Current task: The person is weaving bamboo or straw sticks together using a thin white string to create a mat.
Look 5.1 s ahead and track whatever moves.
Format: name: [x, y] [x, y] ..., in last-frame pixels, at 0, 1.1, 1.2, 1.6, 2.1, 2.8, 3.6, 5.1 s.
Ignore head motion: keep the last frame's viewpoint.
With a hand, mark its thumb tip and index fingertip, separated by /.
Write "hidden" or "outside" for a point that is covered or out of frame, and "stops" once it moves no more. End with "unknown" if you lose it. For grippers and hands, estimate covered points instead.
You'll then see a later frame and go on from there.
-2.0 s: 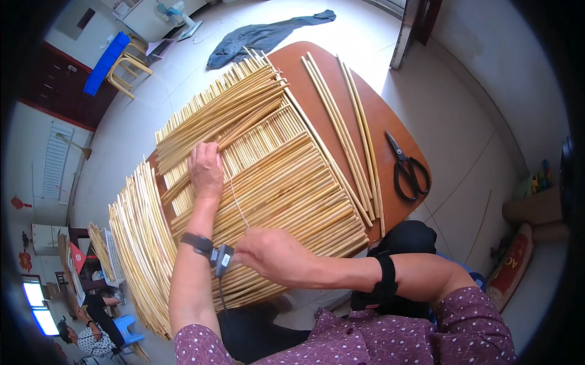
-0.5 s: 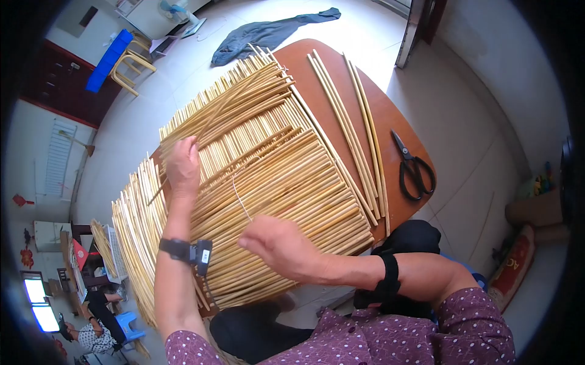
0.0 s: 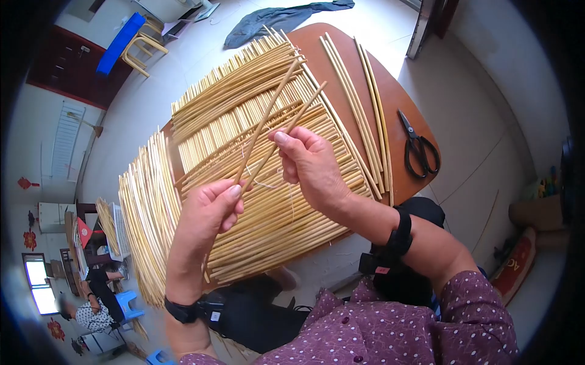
pair of straw sticks: [246, 178] [272, 195] [274, 190] [280, 187] [276, 187] [275, 259] [300, 290] [236, 200]
thin white string with needle: [262, 184] [255, 175] [256, 171] [258, 168] [255, 168] [259, 196] [294, 214] [278, 199]
single straw stick: [231, 143] [232, 140] [233, 141] [225, 127] [222, 123] [224, 117] stops
single straw stick: [238, 148] [238, 148] [238, 148] [238, 148] [233, 131] stops
left hand: [238, 185]/[249, 188] [226, 145]/[225, 139] [225, 146]/[225, 143] [226, 142]/[226, 138] [219, 134]/[213, 124] [266, 328]/[280, 320] outside/[298, 357] [223, 201]/[236, 190]
right hand: [279, 135]/[271, 142] [283, 158]/[280, 171] [287, 154]/[284, 167] [289, 157]/[286, 170] [286, 156]/[283, 169] [280, 172]/[278, 188] [302, 237]/[297, 249] [307, 151]/[306, 160]

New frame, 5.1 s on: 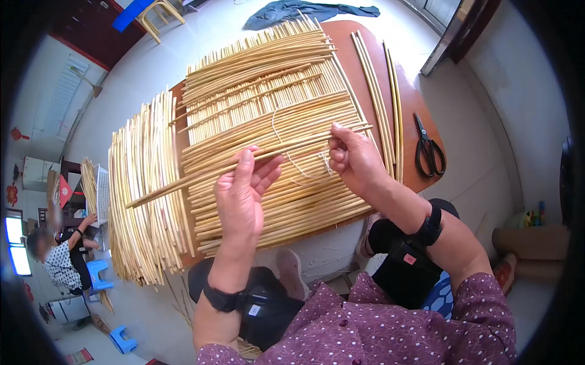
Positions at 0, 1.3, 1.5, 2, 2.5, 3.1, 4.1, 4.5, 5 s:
pair of straw sticks: [256, 160] [282, 148] [261, 158] [241, 163] [239, 168] [281, 147] [288, 146] [288, 147] [283, 147]
thin white string with needle: [297, 169] [301, 154] [296, 159] [299, 173] [297, 171] [301, 161] [303, 160] [303, 160] [302, 167]
left hand: [247, 155]/[260, 149] [233, 159]/[238, 158] [237, 160]/[244, 159] [225, 161]/[234, 154] [227, 164]/[234, 159] [231, 159]/[237, 160] unknown
right hand: [335, 126]/[333, 135] [324, 130]/[314, 138] [330, 128]/[318, 134] [342, 122]/[333, 125] [335, 125]/[333, 133] [336, 122]/[331, 132] [334, 123]/[322, 131] [336, 122]/[324, 130] [349, 116]/[341, 125]

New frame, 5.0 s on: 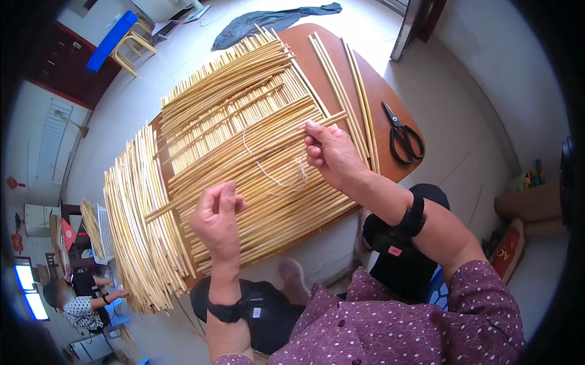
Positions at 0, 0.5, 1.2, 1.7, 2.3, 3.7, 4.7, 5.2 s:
pair of straw sticks: [249, 164] [248, 177] [232, 134] [247, 118] [249, 116] [232, 124] stops
thin white string with needle: [272, 179] [272, 181] [264, 164] [261, 160] [259, 150] stops
left hand: [233, 184]/[233, 189] [252, 183]/[249, 168] [242, 129]/[243, 121] [253, 119]/[255, 112] [253, 120]/[254, 113] [242, 123]/[242, 118] [242, 124]/[245, 111] [251, 121]/[249, 113]
right hand: [308, 122]/[303, 131] [299, 132]/[295, 141] [284, 163]/[273, 161] [292, 135]/[292, 130] [293, 117]/[295, 113] [296, 109]/[291, 104] [290, 112]/[294, 110] [295, 108]/[292, 104]

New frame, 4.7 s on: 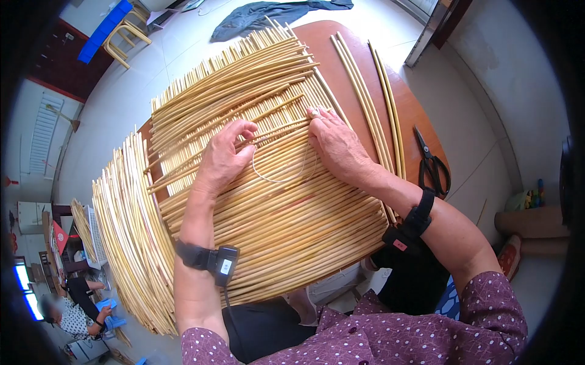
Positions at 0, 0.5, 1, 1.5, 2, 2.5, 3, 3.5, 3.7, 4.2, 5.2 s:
pair of straw sticks: [242, 145] [242, 145] [244, 144] [245, 148] [248, 147] [248, 147] [248, 150] [239, 158] [239, 159] [245, 150] [249, 149]
thin white string with needle: [272, 181] [274, 181] [274, 182] [275, 181] [289, 178] [289, 178] [289, 180] [290, 177] [290, 178] [290, 182] [291, 183]
left hand: [253, 146]/[256, 130] [264, 143]/[262, 132] [262, 141]/[262, 132] [262, 156]/[253, 160] [274, 158]/[271, 155] [259, 144]/[260, 140] [259, 147]/[259, 141] [246, 144]/[252, 144] [251, 145]/[252, 144] [255, 146]/[253, 146] [266, 143]/[263, 141]
right hand: [313, 134]/[318, 132] [320, 131]/[315, 124] [315, 132]/[316, 127] [319, 130]/[313, 119] [320, 131]/[315, 127] [322, 130]/[315, 127] [320, 131]/[313, 123] [312, 136]/[316, 134] [312, 135]/[315, 133] stops

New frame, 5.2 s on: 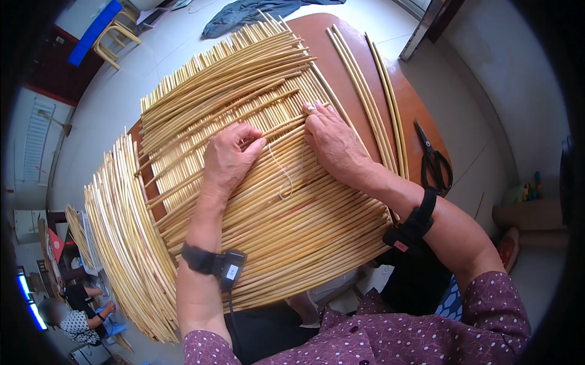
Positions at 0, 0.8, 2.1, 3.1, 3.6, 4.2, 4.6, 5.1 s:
pair of straw sticks: [244, 148] [246, 146] [251, 141] [250, 166] [248, 168] [243, 163] [247, 148] [249, 146]
thin white string with needle: [290, 183] [288, 183] [284, 179] [279, 171] [278, 166] [287, 164] [297, 178] [287, 189]
left hand: [262, 141]/[259, 139] [263, 141]/[260, 139] [262, 140]/[259, 134] [256, 166]/[254, 160] [255, 168]/[253, 163] [253, 158]/[252, 153] [257, 148]/[256, 143] [259, 146]/[258, 143]
right hand: [318, 126]/[314, 125] [317, 127]/[315, 123] [295, 153]/[290, 156] [291, 182]/[280, 167] [287, 187]/[276, 170] [277, 200]/[277, 188] [275, 214]/[277, 204] [271, 231]/[271, 224]

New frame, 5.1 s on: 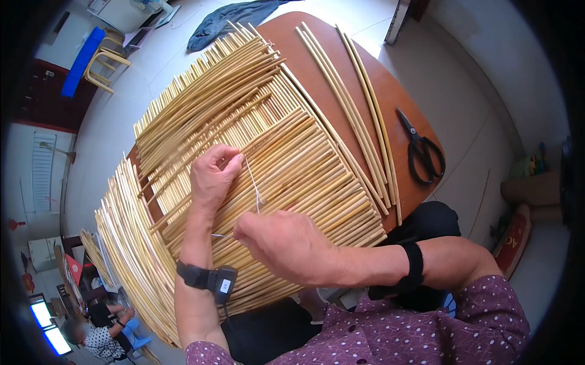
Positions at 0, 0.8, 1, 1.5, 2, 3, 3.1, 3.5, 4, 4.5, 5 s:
thin white string with needle: [259, 199] [261, 216] [264, 219] [269, 214] [271, 212] [275, 210] [275, 210] [276, 210] [275, 211] [271, 212] [259, 179]
right hand: [248, 239]/[247, 233] [248, 322]/[240, 309] [252, 333]/[244, 322] [251, 316]/[248, 306] [254, 316]/[250, 305] [255, 311]/[251, 300] [254, 311]/[251, 299] [255, 310]/[250, 297] [256, 309]/[252, 298] [259, 321]/[250, 310] [269, 188]/[268, 185]

